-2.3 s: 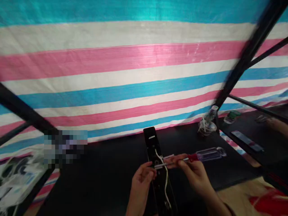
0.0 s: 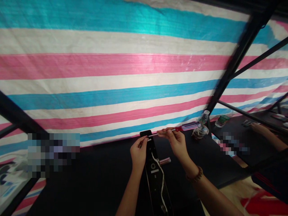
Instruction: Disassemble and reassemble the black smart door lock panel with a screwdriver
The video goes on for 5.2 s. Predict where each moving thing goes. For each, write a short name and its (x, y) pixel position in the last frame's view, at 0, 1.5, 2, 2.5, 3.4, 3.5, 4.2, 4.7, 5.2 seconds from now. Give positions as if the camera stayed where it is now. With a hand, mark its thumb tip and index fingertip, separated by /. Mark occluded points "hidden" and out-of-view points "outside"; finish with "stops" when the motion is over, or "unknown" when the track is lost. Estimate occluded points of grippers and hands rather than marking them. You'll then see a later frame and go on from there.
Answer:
screwdriver with purple and red handle: (174, 130) (169, 125) (159, 123) (154, 123) stops
left hand: (147, 138)/(147, 137) (143, 145)/(142, 139) (145, 147)/(143, 138) (144, 147)/(143, 139) (144, 148)/(143, 140) (144, 148)/(143, 140) (143, 144)/(134, 138) (143, 135)/(143, 138) (143, 135)/(142, 137)
right hand: (168, 130)/(165, 132) (164, 125)/(160, 127) (155, 125)/(152, 127) (149, 124)/(149, 127) (149, 125)/(147, 126) (149, 124)/(148, 126) stops

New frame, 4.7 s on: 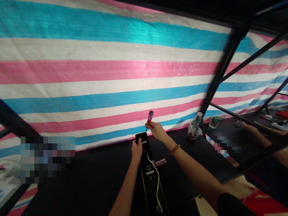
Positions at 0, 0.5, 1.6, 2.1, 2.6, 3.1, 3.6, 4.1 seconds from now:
screwdriver with purple and red handle: (148, 122) (149, 124) (132, 147) (150, 123) (152, 125) (153, 126) (147, 123) (147, 120)
right hand: (148, 126)/(145, 126) (146, 128)/(144, 127) (141, 142)/(134, 134) (147, 127)/(146, 129) (147, 129)/(146, 132) (148, 130)/(147, 132) (143, 128)/(147, 130) (144, 127)/(144, 128)

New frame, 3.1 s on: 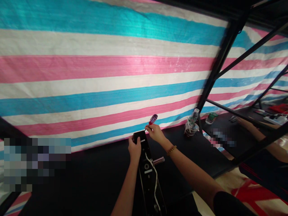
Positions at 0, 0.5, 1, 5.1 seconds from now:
screwdriver with purple and red handle: (150, 124) (144, 121) (143, 119) (166, 149)
left hand: (138, 138)/(134, 135) (138, 138)/(135, 136) (138, 138)/(135, 136) (135, 180)/(134, 176)
right hand: (145, 128)/(145, 130) (141, 126)/(144, 129) (141, 125)/(141, 127) (168, 153)/(168, 153)

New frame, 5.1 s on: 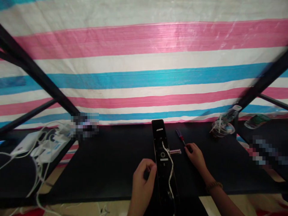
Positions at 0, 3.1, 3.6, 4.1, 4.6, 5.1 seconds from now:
left hand: (151, 163)/(149, 158) (155, 138)/(151, 132) unknown
right hand: (186, 148)/(186, 147) (163, 131)/(160, 131) stops

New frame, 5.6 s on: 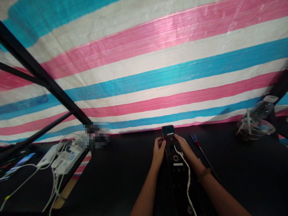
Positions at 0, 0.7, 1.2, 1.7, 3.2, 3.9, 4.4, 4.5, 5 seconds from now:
left hand: (165, 141)/(164, 140) (165, 141)/(163, 139) (124, 137)/(122, 136) unknown

